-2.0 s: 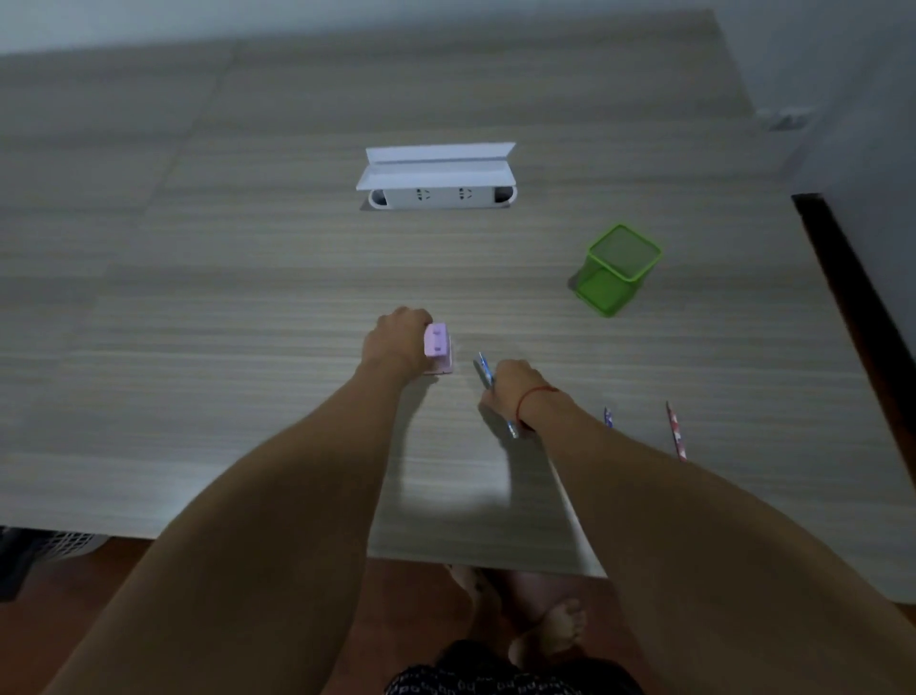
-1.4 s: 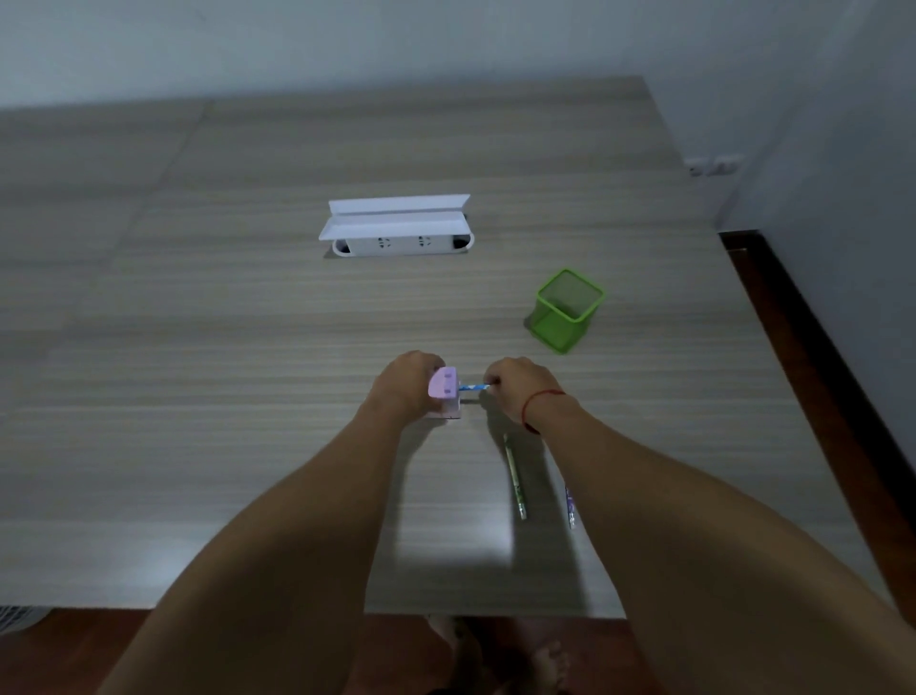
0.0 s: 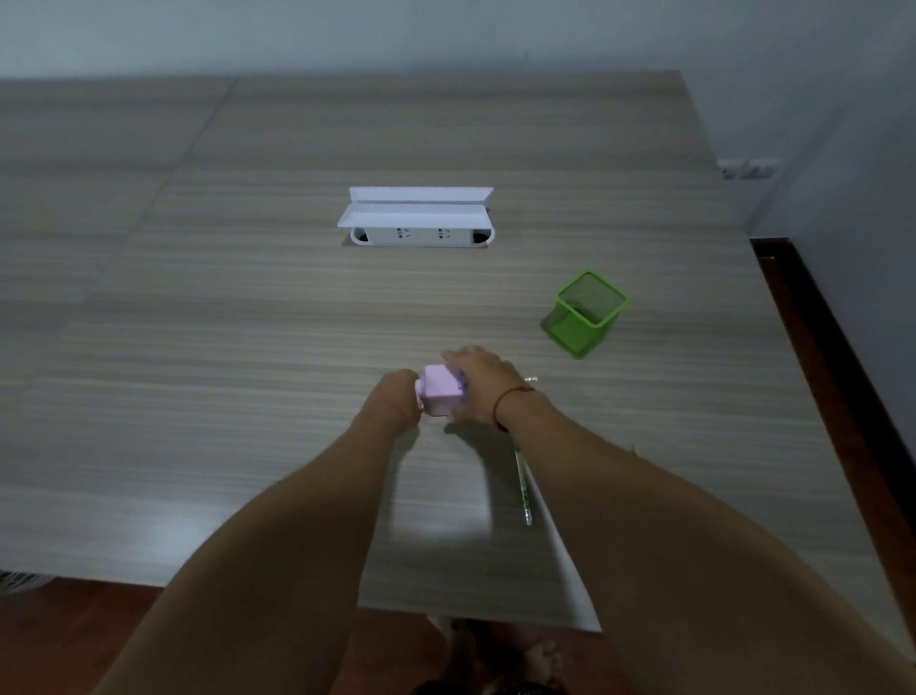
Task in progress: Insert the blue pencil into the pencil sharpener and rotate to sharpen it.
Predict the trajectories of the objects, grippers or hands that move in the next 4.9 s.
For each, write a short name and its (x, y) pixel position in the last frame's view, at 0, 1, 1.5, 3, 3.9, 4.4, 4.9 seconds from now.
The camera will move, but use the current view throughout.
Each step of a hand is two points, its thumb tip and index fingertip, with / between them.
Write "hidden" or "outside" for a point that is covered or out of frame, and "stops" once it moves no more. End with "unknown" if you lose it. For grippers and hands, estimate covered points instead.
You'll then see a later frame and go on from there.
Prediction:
pink crank pencil sharpener: (442, 390) (437, 387) (443, 370) (439, 365) stops
left hand: (419, 402)/(415, 393) (421, 413)/(407, 400) (426, 386)/(408, 383) (404, 339)/(401, 339) (412, 370)/(408, 360) (417, 377)/(407, 374) (415, 377)/(404, 376)
right hand: (451, 421)/(447, 366) (452, 389)/(436, 344) (460, 387)/(458, 382) (456, 376)/(455, 375) (455, 364)/(446, 336) (454, 415)/(444, 369) (431, 377)/(440, 363)

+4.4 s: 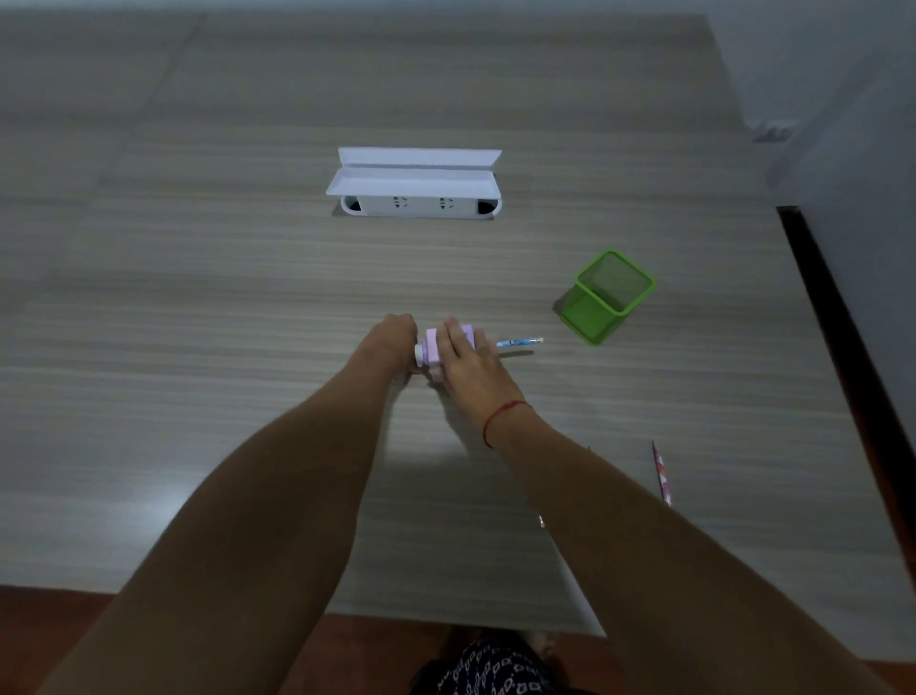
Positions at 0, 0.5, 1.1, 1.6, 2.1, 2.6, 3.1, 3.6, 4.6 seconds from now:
pink crank pencil sharpener: (445, 351) (442, 348) (441, 348) (437, 348) (438, 349) (437, 348) (431, 346) stops
left hand: (421, 367)/(410, 364) (419, 367)/(407, 366) (399, 323)/(396, 327) (408, 384)/(403, 385) (396, 325)/(394, 328) (408, 371)/(398, 373) (390, 321)/(386, 322) (405, 387)/(398, 387) (408, 399)/(398, 392)
right hand: (462, 409)/(451, 358) (438, 369)/(447, 353) (436, 365)/(444, 332) (434, 356)/(435, 318) (457, 407)/(454, 363) (451, 356)/(439, 324) (450, 343)/(435, 316) (445, 342)/(432, 323) (444, 345)/(431, 324)

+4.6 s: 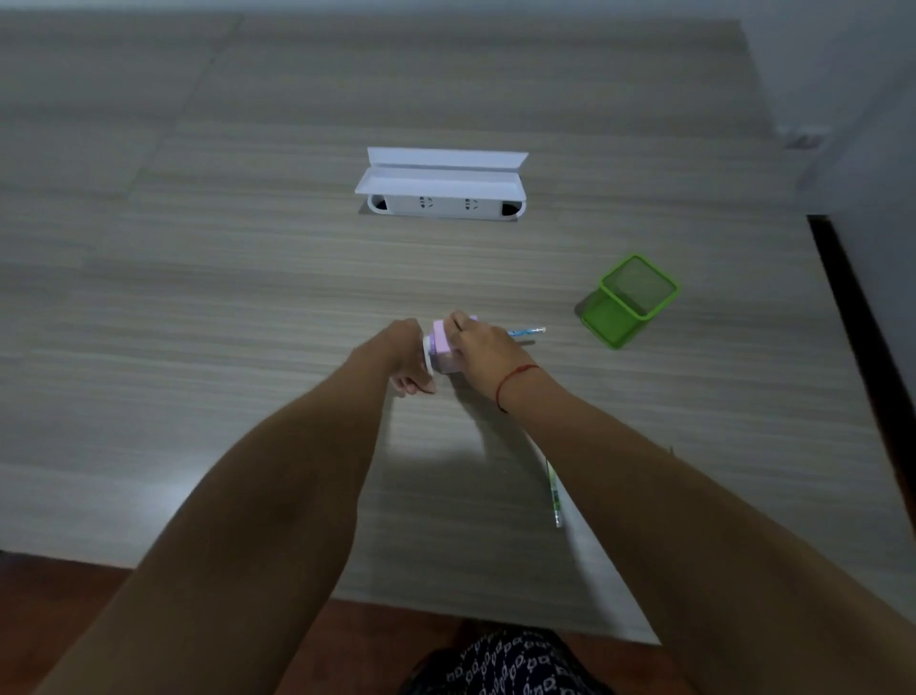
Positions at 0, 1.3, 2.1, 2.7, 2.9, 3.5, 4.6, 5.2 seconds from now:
blue pencil: (520, 332) (520, 332) (520, 332) (520, 332) (520, 332) (520, 332) (520, 332) (492, 364)
left hand: (430, 394)/(420, 387) (428, 393)/(418, 386) (409, 341)/(404, 339) (424, 384)/(415, 379) (417, 366)/(409, 365) (416, 327)/(411, 322) (415, 364)/(400, 356) (443, 370)/(448, 340)
right hand: (467, 342)/(454, 322) (463, 341)/(452, 321) (461, 336)/(453, 320) (460, 353)/(443, 323) (456, 351)/(442, 315) (466, 341)/(451, 318) (446, 339)/(444, 321) (493, 351)/(487, 345)

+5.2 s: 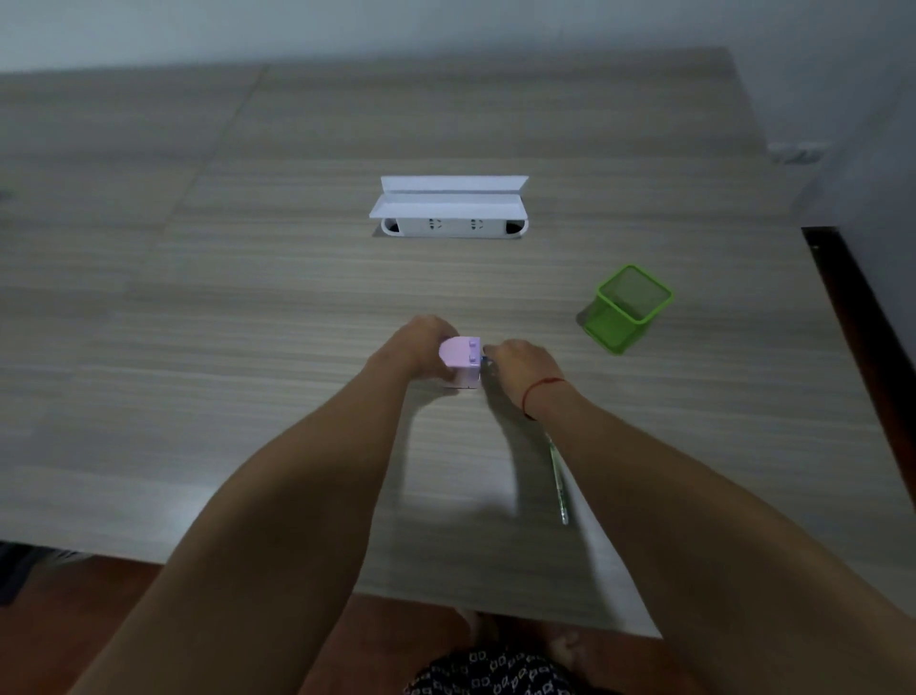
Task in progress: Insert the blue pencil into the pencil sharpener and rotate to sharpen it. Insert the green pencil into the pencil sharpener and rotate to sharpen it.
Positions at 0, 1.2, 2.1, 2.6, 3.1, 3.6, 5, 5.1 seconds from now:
pink crank pencil sharpener: (462, 360) (468, 369) (469, 372) (465, 370) (457, 375) (457, 373) (450, 372) (450, 375)
blue pencil: (488, 358) (537, 377) (501, 378) (495, 367) stops
left hand: (451, 378)/(455, 350) (453, 390)/(462, 362) (463, 394)/(468, 371) (442, 406)/(437, 344) (442, 397)/(424, 399) (425, 343)/(420, 342) (413, 346)/(410, 340) (408, 356)/(406, 351)
right hand: (497, 358)/(492, 354) (535, 388)/(541, 379) (511, 358)/(508, 356) (500, 379)/(491, 334) (485, 383)/(466, 341) (482, 374)/(464, 338) stops

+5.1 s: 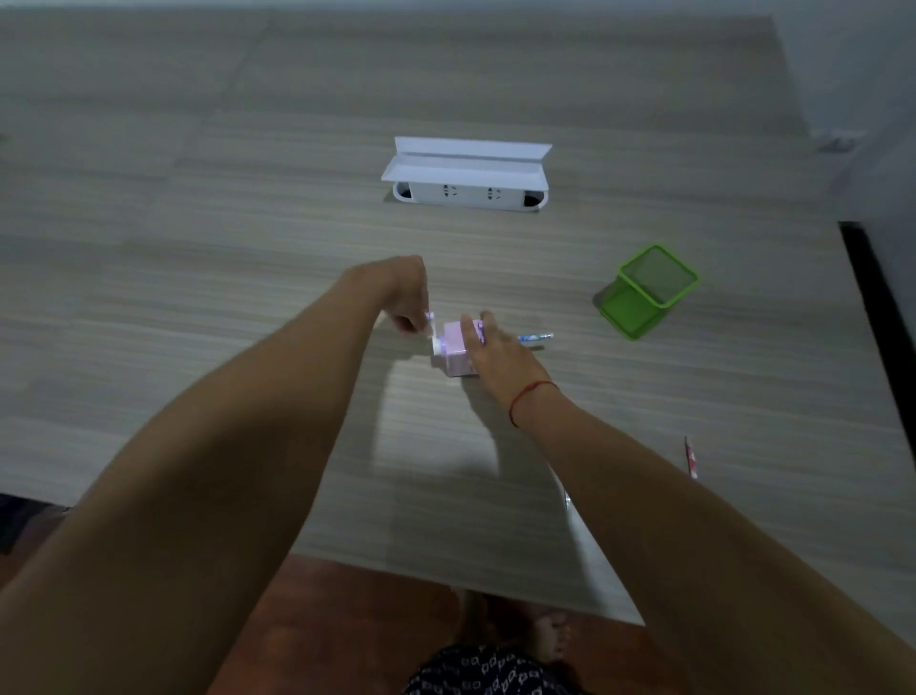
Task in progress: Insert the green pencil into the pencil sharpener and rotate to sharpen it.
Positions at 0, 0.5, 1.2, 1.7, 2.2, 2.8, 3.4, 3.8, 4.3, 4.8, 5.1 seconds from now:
pink crank pencil sharpener: (458, 347) (452, 346) (451, 339) (444, 339) (436, 343) (432, 337) (428, 339) (423, 348) stops
left hand: (416, 325)/(413, 320) (424, 377)/(415, 376) (419, 312)/(414, 310) (410, 359)/(404, 360) (407, 375)/(399, 373) (400, 307)/(397, 303) (401, 317)/(391, 315) (398, 387)/(393, 389) (383, 359)/(376, 365) (392, 331)/(376, 336) (399, 395)/(387, 393)
right hand: (490, 345)/(469, 306) (480, 349)/(459, 308) (477, 336)/(463, 300) (460, 335)/(455, 313) (451, 337)/(449, 319) (443, 330)/(447, 318) (437, 335)/(444, 324) (436, 344)/(440, 337) (435, 344)/(434, 333) (435, 332)/(436, 328) (431, 337)/(436, 334)

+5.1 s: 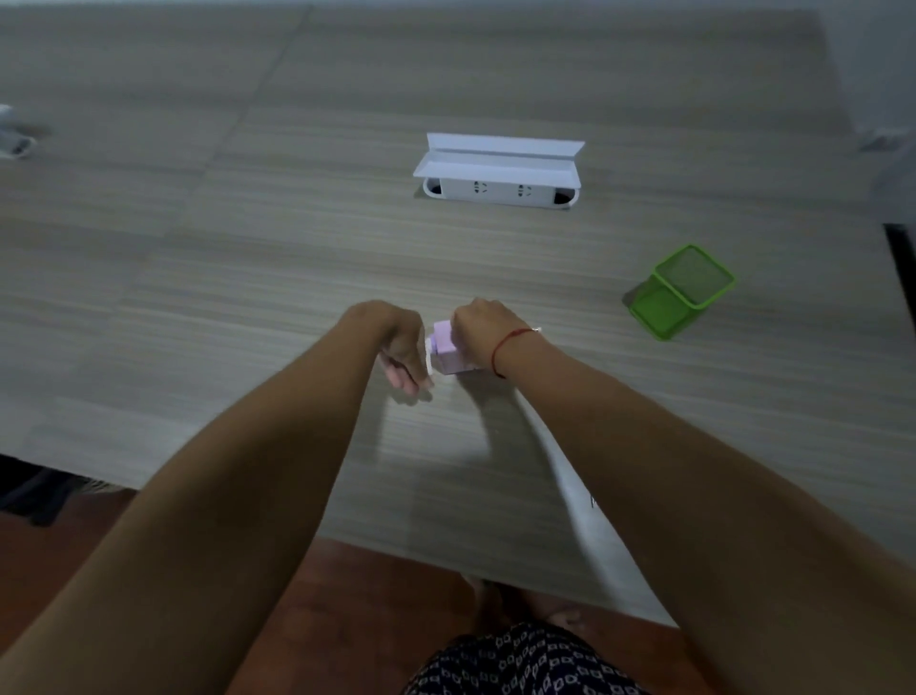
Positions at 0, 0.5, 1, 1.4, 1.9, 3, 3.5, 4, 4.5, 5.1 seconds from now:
pink crank pencil sharpener: (448, 347) (446, 343) (479, 351) (517, 366) (497, 371) (514, 381) (514, 380) (515, 383) (511, 377) (510, 375)
blue pencil: (537, 328) (527, 348) (520, 363) (573, 389) (599, 428) (595, 452) stops
green pencil: (593, 502) (593, 502) (593, 502) (593, 502) (593, 502) (625, 506) (609, 416) (565, 406) (571, 395) (547, 388)
left hand: (429, 390)/(417, 388) (427, 365)/(420, 330) (475, 371)/(476, 349) (505, 392)/(510, 366) (496, 397)/(487, 374) (516, 405)/(513, 371) (513, 404)/(512, 368) (507, 405)/(516, 369) (514, 400)/(514, 362) (504, 397)/(505, 374)
right hand: (464, 333)/(467, 331) (458, 343)/(465, 326) (523, 346)/(517, 344) (566, 359)/(558, 354) (567, 434)/(580, 416) (589, 439)/(592, 436) (587, 405)/(577, 398) (554, 395)/(545, 389) (552, 385)/(560, 385) (541, 372)/(541, 369)

